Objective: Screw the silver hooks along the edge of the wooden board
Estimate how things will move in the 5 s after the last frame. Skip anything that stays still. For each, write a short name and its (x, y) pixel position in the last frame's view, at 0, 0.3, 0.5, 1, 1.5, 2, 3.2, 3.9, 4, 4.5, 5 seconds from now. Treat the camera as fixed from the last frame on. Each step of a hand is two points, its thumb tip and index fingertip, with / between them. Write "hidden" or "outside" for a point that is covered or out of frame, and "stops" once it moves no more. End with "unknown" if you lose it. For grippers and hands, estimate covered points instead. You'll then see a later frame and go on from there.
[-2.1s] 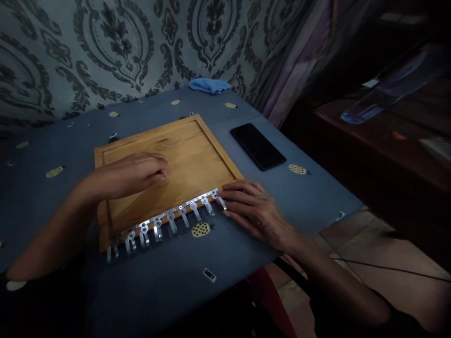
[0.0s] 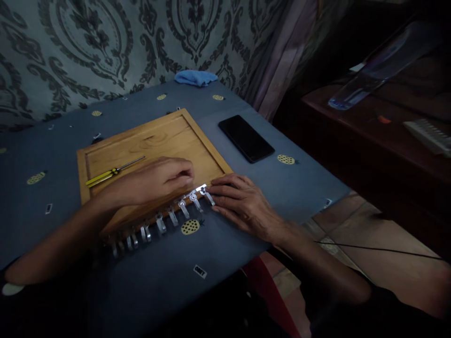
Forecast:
yellow and black screwdriver: (115, 172) (115, 172) (115, 172) (115, 172) (115, 172) (115, 172) (115, 172) (115, 161) (108, 140) (237, 135) (225, 160)
left hand: (194, 178)/(189, 185) (193, 202)/(193, 183) (206, 217)/(207, 183) (207, 213)/(204, 176) (208, 211)/(201, 175) (209, 207)/(202, 173) (216, 205)/(204, 178) (211, 205)/(204, 182) (210, 204)/(203, 181) (209, 204)/(202, 186) (208, 207)/(201, 186)
right hand: (211, 206)/(205, 203) (211, 207)/(205, 202) (211, 207)/(205, 203) (211, 207)/(205, 202) (212, 208)/(203, 203) (220, 206)/(205, 202) (175, 156)/(160, 157) (106, 164)/(105, 166) (105, 147)/(105, 146) (243, 116)/(233, 113) (225, 151)/(223, 154)

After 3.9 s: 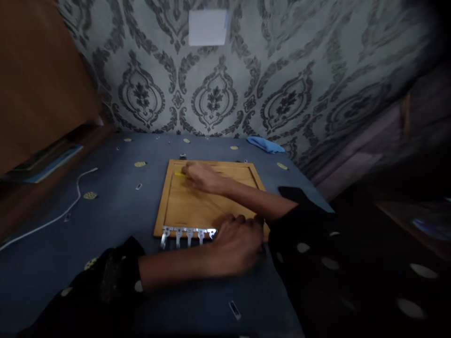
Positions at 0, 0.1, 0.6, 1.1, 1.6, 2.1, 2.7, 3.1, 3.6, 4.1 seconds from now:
yellow and black screwdriver: (192, 175) (200, 161) (309, 206) (297, 221) (291, 220) (290, 219) (284, 215) (276, 213) (284, 216) (292, 210)
right hand: (187, 174)/(186, 175) (197, 165)/(197, 164) (325, 197)/(311, 189) (305, 215)/(297, 216) (298, 214)/(292, 216) (297, 213)/(291, 213) (276, 210)/(284, 214) (273, 215)/(266, 208) (282, 218)/(280, 210) (289, 208)/(288, 205)

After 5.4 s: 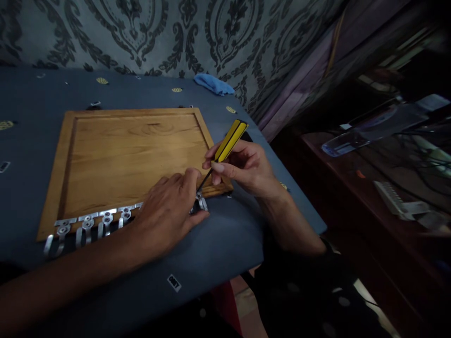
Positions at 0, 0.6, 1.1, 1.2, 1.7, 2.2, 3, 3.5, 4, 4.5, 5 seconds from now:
yellow and black screwdriver: (218, 161) (220, 161) (223, 160) (223, 160) (220, 156) (223, 152) (220, 157) stops
right hand: (211, 168)/(208, 159) (207, 172)/(210, 159) (211, 163)/(213, 159) (211, 163)/(213, 159) (210, 156)/(215, 157) (217, 141)/(221, 149) (209, 151)/(216, 148) (220, 159)/(214, 148) (226, 152)/(211, 143) (223, 152)/(214, 147) (216, 156)/(217, 152)

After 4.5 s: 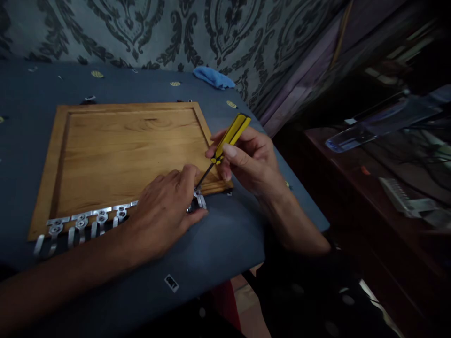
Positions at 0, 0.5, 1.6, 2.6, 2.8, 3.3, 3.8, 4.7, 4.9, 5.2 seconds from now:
right hand: (222, 146)/(213, 142) (214, 151)/(216, 147) (215, 139)/(222, 143) (223, 156)/(223, 154) (228, 152)/(220, 142) (225, 148)/(220, 144) (217, 140)/(220, 142) (217, 146)/(224, 146) (214, 157)/(224, 148) (227, 152)/(212, 149)

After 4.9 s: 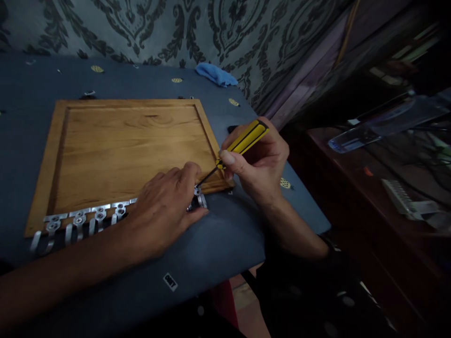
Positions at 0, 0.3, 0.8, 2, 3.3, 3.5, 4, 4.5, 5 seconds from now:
right hand: (217, 154)/(227, 146) (230, 149)/(214, 147) (228, 148)/(216, 138) (219, 133)/(225, 140) (224, 139)/(221, 141) (224, 147)/(224, 147) (230, 146)/(223, 144) (231, 143)/(218, 139) (235, 141)/(218, 138)

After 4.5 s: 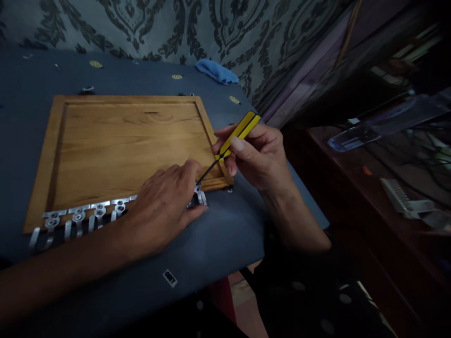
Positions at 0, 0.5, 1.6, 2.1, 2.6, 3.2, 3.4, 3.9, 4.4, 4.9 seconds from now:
right hand: (232, 139)/(219, 135) (236, 138)/(218, 134) (236, 137)/(219, 132) (229, 144)/(220, 136) (216, 141)/(220, 144) (215, 137)/(218, 144) (224, 131)/(226, 138) (226, 134)/(227, 137) (219, 156)/(230, 149) (224, 152)/(227, 152)

